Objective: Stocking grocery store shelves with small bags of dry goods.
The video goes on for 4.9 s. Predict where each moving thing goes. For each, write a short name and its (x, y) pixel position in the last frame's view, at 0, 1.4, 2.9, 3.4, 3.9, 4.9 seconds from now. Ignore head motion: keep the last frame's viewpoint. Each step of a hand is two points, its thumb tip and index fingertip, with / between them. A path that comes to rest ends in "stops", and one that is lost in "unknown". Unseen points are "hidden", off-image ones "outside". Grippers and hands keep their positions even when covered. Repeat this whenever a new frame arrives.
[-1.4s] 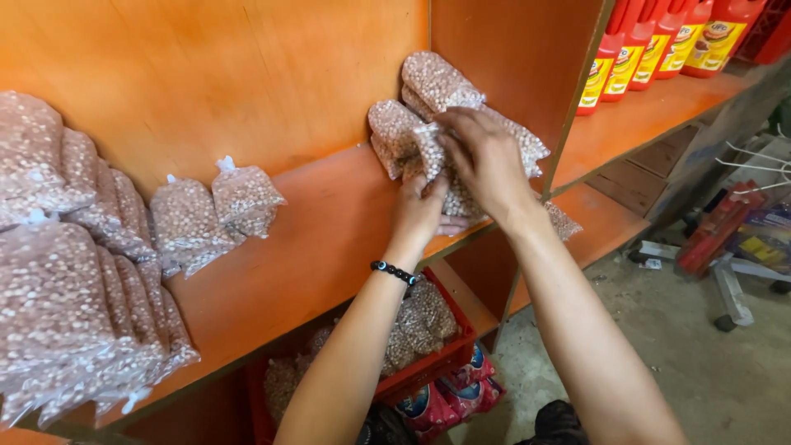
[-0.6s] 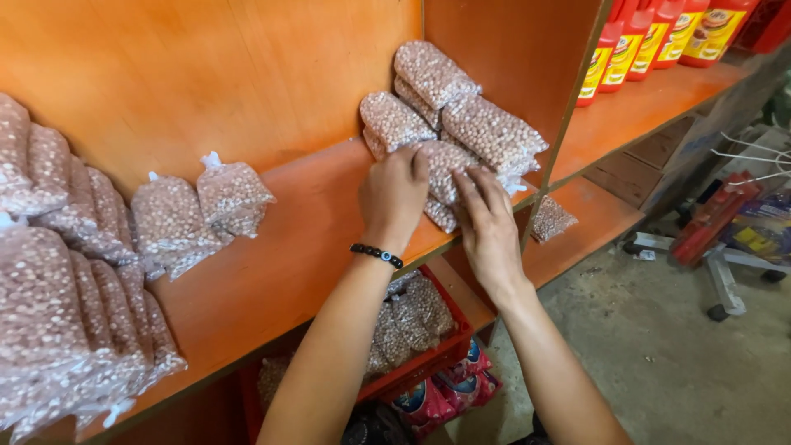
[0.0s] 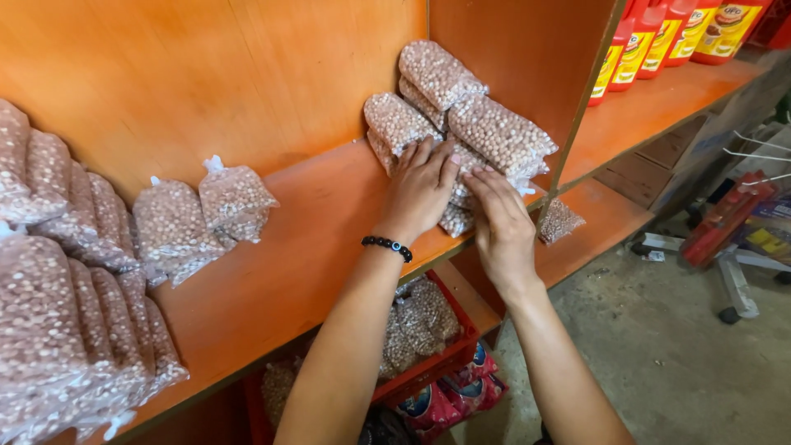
small clear bag of beans: (460, 173) (432, 179) stops
small clear bag of beans: (172, 220) (172, 220) (244, 259) (287, 257) (344, 229) (435, 135)
left hand: (455, 160)/(450, 140) (271, 220)/(244, 193) (285, 278)/(275, 262) (260, 278)/(241, 224) (320, 242)/(320, 207) (416, 146)/(426, 112)
right hand: (476, 204)/(469, 177) (379, 251)/(360, 224) (306, 298)/(283, 243) (297, 280)/(291, 237) (365, 245)/(348, 202) (480, 171)/(468, 128)

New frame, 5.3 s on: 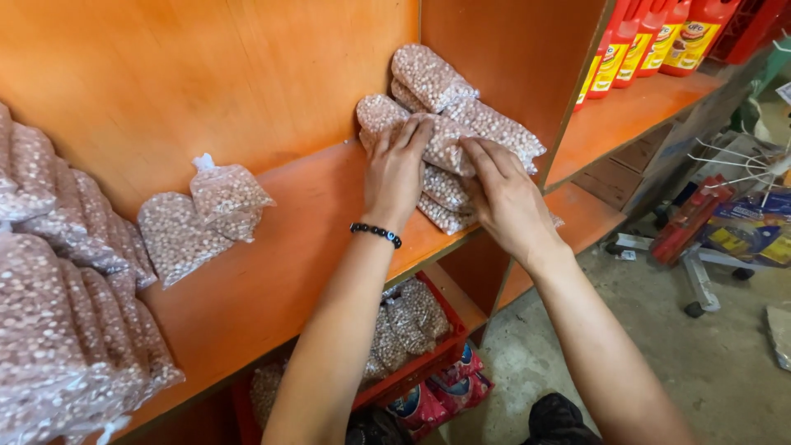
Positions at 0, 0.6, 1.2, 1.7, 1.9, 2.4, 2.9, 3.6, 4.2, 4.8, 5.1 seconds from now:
small clear bag of beans: (180, 236) (180, 236) (180, 236) (180, 236) (180, 236) (180, 236) (180, 236) (158, 234) (185, 261) (212, 274) (234, 260)
left hand: (414, 153)/(428, 119) (423, 145)/(428, 115) (424, 146)/(429, 118) (391, 156)/(391, 127) (323, 173)/(321, 151) (292, 192)/(287, 175) (213, 203)/(202, 192) (192, 242)/(189, 250) (230, 276)/(229, 274) (253, 305)/(216, 262) (239, 286)/(227, 251)
right hand: (465, 183)/(463, 140) (456, 176)/(465, 140) (458, 174)/(461, 136) (455, 180)/(461, 134) (433, 200)/(453, 145) unknown

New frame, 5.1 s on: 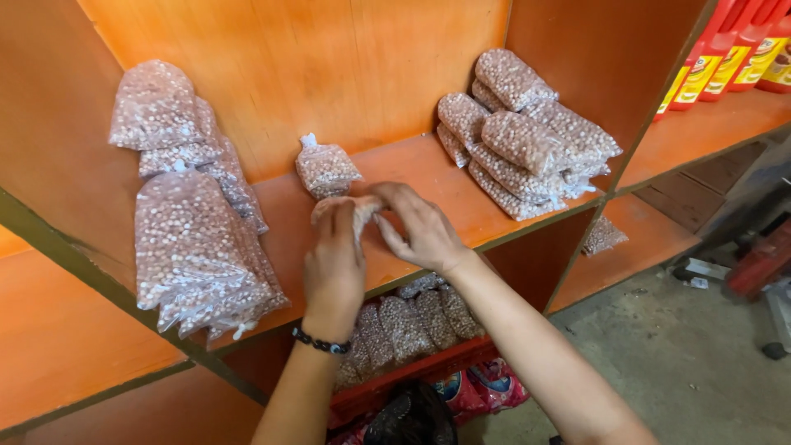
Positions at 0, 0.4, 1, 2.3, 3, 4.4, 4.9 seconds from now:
small clear bag of beans: (346, 214) (345, 193) (371, 202) (444, 88) (462, 87) (472, 97) (466, 97)
left hand: (352, 232)/(347, 202) (329, 187)/(324, 175) (355, 185)/(349, 181) (434, 92)/(433, 87) (456, 85)/(454, 75) (458, 99)/(476, 82) (456, 107)/(475, 87)
right hand: (381, 224)/(373, 194) (363, 242)/(366, 170) (386, 223)/(388, 186) (490, 107)/(471, 76) (498, 115)/(484, 81) (493, 121)/(483, 109) (491, 124)/(482, 91)

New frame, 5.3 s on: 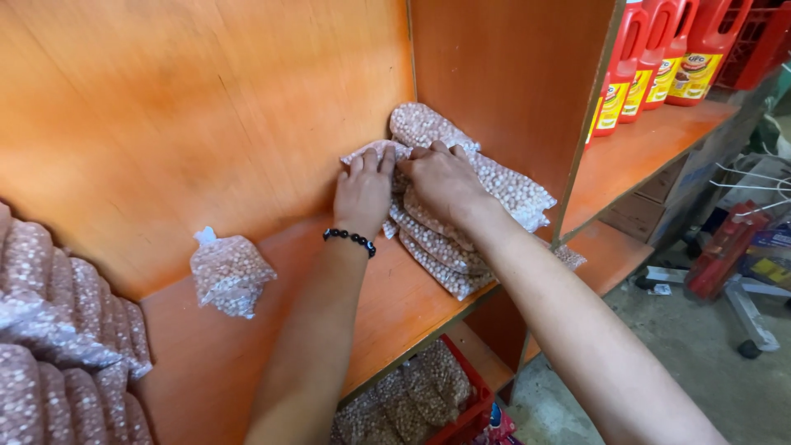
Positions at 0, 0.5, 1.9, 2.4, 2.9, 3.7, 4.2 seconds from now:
small knotted bag of beans: hidden hidden (210, 262) (219, 264) (240, 264) (259, 254) (275, 240)
left hand: (381, 176)/(386, 148) (378, 217)/(382, 181) (210, 262)/(206, 258) (217, 260)/(198, 246) (229, 248)/(229, 235) (260, 234)/(253, 218) (251, 223)/(254, 219)
right hand: (418, 185)/(402, 171) (416, 180)/(399, 168) (257, 289)/(222, 261) (256, 297)/(233, 257) (276, 277)/(254, 250) (281, 271)/(273, 237) (302, 247)/(295, 222)

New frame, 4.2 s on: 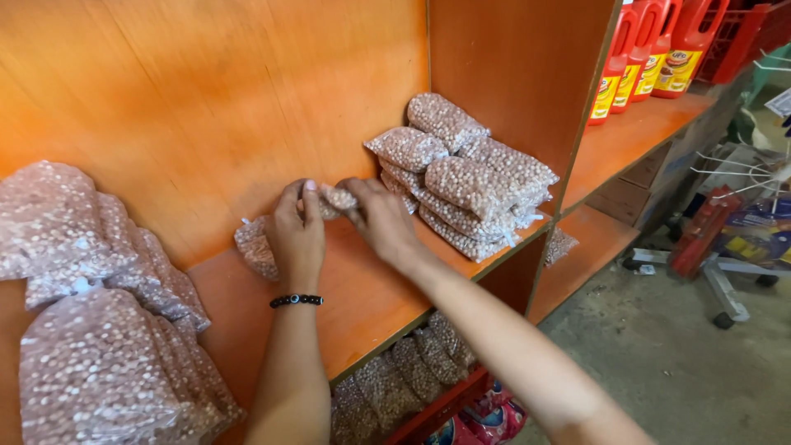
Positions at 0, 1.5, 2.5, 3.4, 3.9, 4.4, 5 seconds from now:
small knotted bag of beans: (332, 199) (492, 133) (511, 141) (521, 139) (517, 149) stops
small clear bag of beans: (256, 246) (267, 237) (276, 245) (276, 245) (276, 245) (282, 246) (280, 240)
left hand: (310, 185)/(309, 184) (286, 233)/(267, 226) (502, 164)/(503, 139) (514, 153)/(513, 133) (393, 200)/(388, 197) (263, 229)/(255, 222) (267, 229)/(256, 224)
right hand: (351, 208)/(345, 186) (513, 141)/(506, 114) (532, 172)/(516, 144) (544, 177)/(529, 149) (479, 211)/(459, 187) (327, 270)/(308, 247) (315, 249)/(305, 244)

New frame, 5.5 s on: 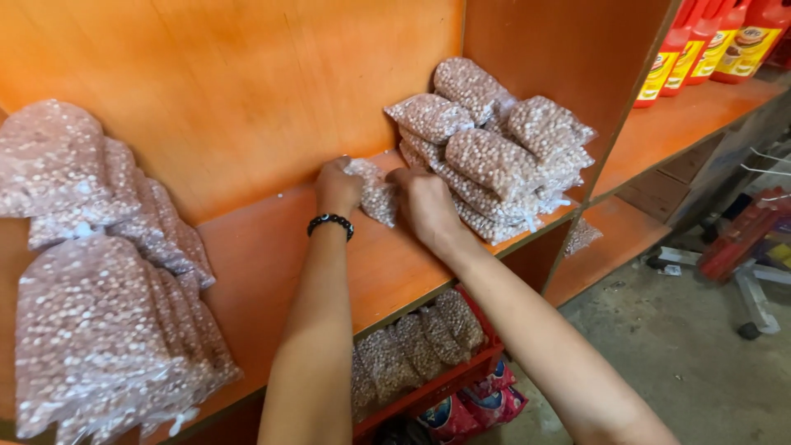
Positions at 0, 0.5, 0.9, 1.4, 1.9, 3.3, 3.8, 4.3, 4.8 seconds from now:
small knotted bag of beans: (546, 129) (546, 129) (546, 129) (546, 129) (546, 129) (474, 127) (386, 134) (393, 138) (394, 134)
small clear bag of beans: (370, 190) (390, 166) (389, 160) (391, 162) stops
left hand: (354, 177)/(344, 157) (371, 163)/(365, 144) (369, 158)/(365, 141) (370, 165)/(373, 149) (404, 181)/(393, 154) (453, 114)/(463, 109) (373, 124)/(374, 123) (373, 132)/(366, 126) (381, 133)/(377, 123)
right hand: (405, 193)/(391, 178) (419, 194)/(412, 158) (415, 197)/(404, 160) (416, 199)/(400, 164) (469, 179)/(455, 141) (487, 159)/(481, 132) (410, 163)/(395, 143) (406, 164)/(395, 147) (415, 178)/(399, 149)

